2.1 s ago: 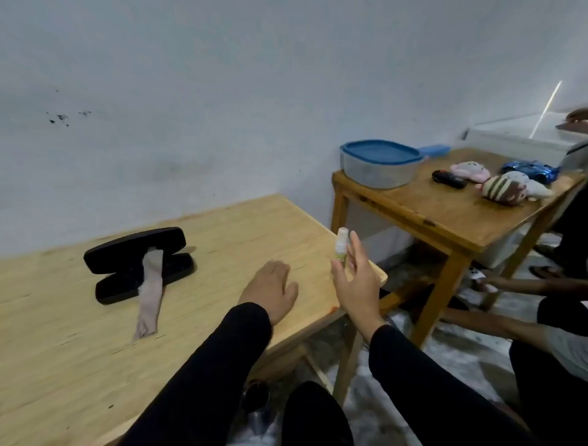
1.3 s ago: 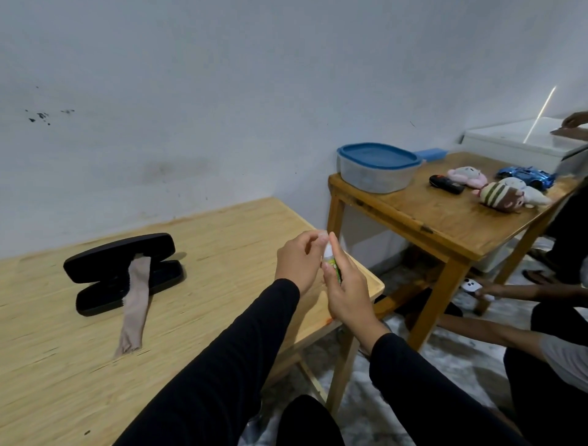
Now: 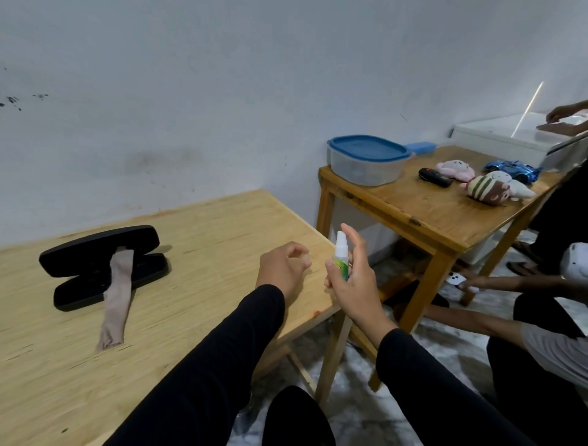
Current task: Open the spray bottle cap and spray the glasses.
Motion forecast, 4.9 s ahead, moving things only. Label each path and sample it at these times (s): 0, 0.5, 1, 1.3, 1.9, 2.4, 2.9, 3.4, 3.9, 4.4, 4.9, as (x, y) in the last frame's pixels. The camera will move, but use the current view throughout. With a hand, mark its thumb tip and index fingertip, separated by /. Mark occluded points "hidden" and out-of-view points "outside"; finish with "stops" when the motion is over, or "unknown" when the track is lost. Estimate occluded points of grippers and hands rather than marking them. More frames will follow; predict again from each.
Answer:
small spray bottle with green label: (342, 258) (344, 257) (329, 253) (288, 243) (64, 286) outside outside outside outside outside outside
left hand: (307, 257)/(308, 251) (310, 267)/(305, 253) (262, 239)/(252, 230) (213, 233)/(198, 224) outside outside outside outside outside outside outside
right hand: (326, 256)/(341, 222) (333, 253)/(337, 235) (317, 244)/(318, 223) (276, 238)/(277, 212) (54, 285)/(47, 246) outside outside outside outside outside outside

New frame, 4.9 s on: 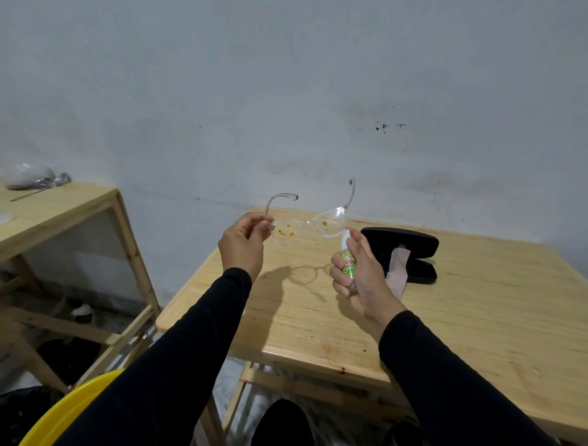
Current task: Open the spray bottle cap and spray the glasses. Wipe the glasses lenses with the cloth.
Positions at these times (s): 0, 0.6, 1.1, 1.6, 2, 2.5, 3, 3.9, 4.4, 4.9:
small spray bottle with green label: (348, 262) (318, 268) (364, 267) (521, 267) outside outside outside stops
clear-framed glasses: (307, 223) (318, 220) (323, 216) (413, 226) (497, 253) (512, 266) (510, 251) (332, 227) (313, 226) (330, 232)
pinkish-beige cleaning cloth: (397, 271) (397, 271) (397, 271) (397, 271) hidden hidden hidden (395, 283) (392, 291) (394, 292)
left hand: (262, 222)/(271, 219) (273, 219)/(282, 217) (274, 213)/(284, 209) (355, 218)/(365, 215) (436, 238)/(454, 238) (458, 245)/(466, 241) (451, 232)/(469, 231) (286, 221)/(293, 218) (272, 228)/(278, 225) (290, 230)/(297, 227)
right hand: (347, 237)/(342, 229) (312, 245)/(307, 235) (363, 247)/(363, 226) (535, 250)/(543, 233) outside outside outside (403, 262)/(400, 255) (388, 260)/(382, 254) (393, 290)/(388, 274)

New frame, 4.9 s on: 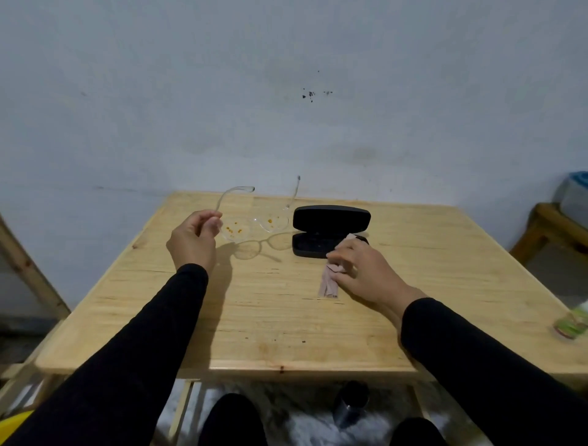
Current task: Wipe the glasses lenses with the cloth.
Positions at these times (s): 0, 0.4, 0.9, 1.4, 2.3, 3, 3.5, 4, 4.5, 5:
clear-framed glasses: (252, 222) (261, 227) (297, 241) (319, 245) (327, 245) (321, 245) (343, 242) (340, 242) (335, 243) (320, 248)
pinkish-beige cleaning cloth: (333, 272) (325, 281) (324, 245) (335, 244) (343, 245) (340, 258) (368, 239) (362, 245) (349, 246) (346, 273)
left hand: (213, 219)/(221, 214) (221, 223)/(228, 219) (254, 233)/(263, 230) (272, 235)/(280, 231) (282, 239)/(291, 235) (276, 229)/(286, 227) (293, 246)/(307, 243) (291, 241)/(304, 234) (285, 243)/(301, 235) (267, 244)/(286, 233)
right hand: (331, 271)/(326, 255) (330, 265)/(330, 264) (334, 243)/(329, 245) (348, 235)/(349, 233) (350, 235)/(352, 234) (342, 250)/(344, 250) (372, 230)/(376, 233) (361, 243)/(362, 238) (350, 243)/(349, 236) (346, 266)/(338, 264)

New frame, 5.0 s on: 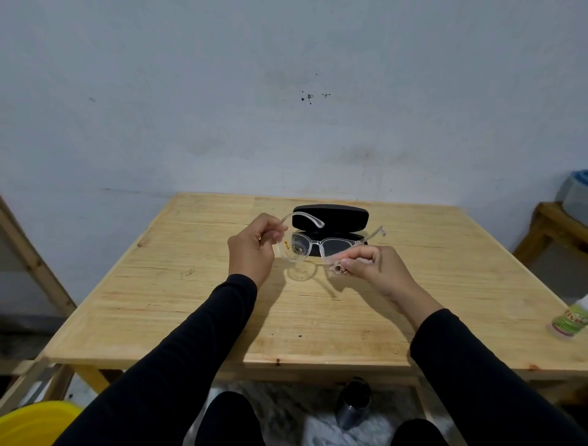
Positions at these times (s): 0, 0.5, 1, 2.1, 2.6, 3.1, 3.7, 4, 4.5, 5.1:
clear-framed glasses: (316, 245) (340, 240) (323, 248) (334, 230) (344, 230) (331, 237) (345, 223) (343, 228) (308, 233) (188, 254)
pinkish-beige cleaning cloth: (338, 267) (357, 231) (341, 266) (321, 242) (311, 250) (312, 260) (326, 239) (309, 252) (297, 261) (284, 269)
left hand: (264, 241)/(283, 231) (290, 243)/(305, 237) (279, 239)/(289, 235) (304, 250)/(307, 248) (296, 246)/(305, 244) (285, 241)/(293, 240) (297, 246)/(308, 244) (289, 243)/(302, 238) (262, 233)/(267, 232) (137, 268)/(156, 256)
right hand: (341, 262)/(333, 260) (365, 233)/(366, 224) (341, 260)/(334, 259) (331, 242)/(331, 235) (310, 247)/(310, 237) (316, 254)/(308, 252) (325, 238)/(325, 228) (308, 245)/(304, 236) (299, 255)/(288, 254) (289, 262)/(281, 258)

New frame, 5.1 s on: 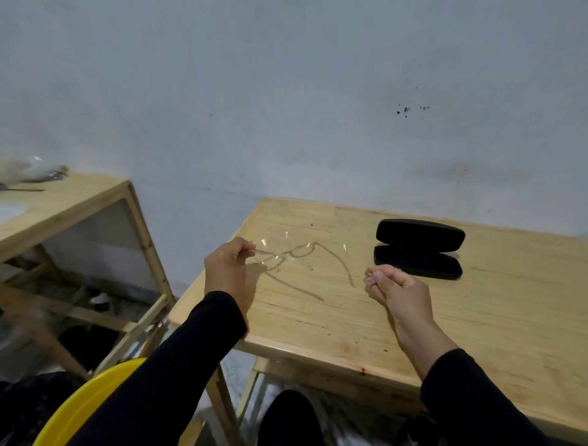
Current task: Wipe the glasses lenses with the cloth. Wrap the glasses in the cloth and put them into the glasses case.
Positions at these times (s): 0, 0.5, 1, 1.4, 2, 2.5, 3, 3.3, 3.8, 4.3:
pinkish-beige cleaning cloth: (370, 280) (371, 282) (384, 271) (409, 276) (423, 304) (441, 280) (471, 248) (479, 247) (467, 269) (463, 235)
left hand: (239, 259)/(254, 251) (247, 260)/(256, 252) (260, 254)/(273, 240) (392, 271)/(388, 267) (414, 264)/(418, 272) (448, 272)/(434, 267) (435, 229)/(436, 219) (428, 222)/(437, 209) (410, 225)/(422, 229) (424, 192)/(428, 175)
right hand: (375, 273)/(369, 268) (375, 276)/(369, 270) (375, 268)/(384, 249) (403, 277)/(400, 266) (415, 281)/(416, 272) (446, 264)/(444, 262) (502, 231)/(514, 230) (524, 234)/(525, 218) (528, 242)/(536, 241) (534, 217)/(534, 215)

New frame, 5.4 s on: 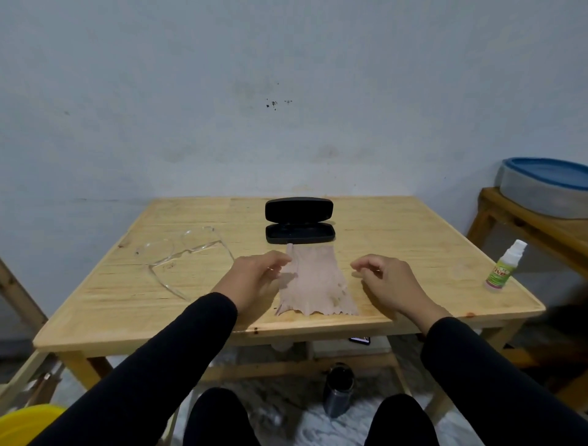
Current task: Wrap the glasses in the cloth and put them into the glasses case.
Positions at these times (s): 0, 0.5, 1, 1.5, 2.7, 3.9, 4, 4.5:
clear-framed glasses: (182, 250) (182, 250) (182, 250) (172, 245) (307, 259) (310, 267) stops
pinkish-beige cleaning cloth: (314, 280) (311, 279) (300, 271) (300, 271) (300, 271) (310, 277) (309, 278) (309, 267)
left hand: (284, 273)/(291, 258) (287, 265)/(284, 270) (223, 246)/(224, 241) (147, 278)/(153, 269) (271, 235)/(277, 228) (281, 310)/(291, 295) (283, 309)/(290, 297) (284, 275)/(285, 277)
right hand: (362, 265)/(350, 262) (334, 261)/(327, 258) (277, 238)/(269, 229) (226, 245)/(209, 238) (350, 230)/(345, 224) (349, 312)/(341, 292) (346, 312)/(340, 294) (344, 280)/(343, 282)

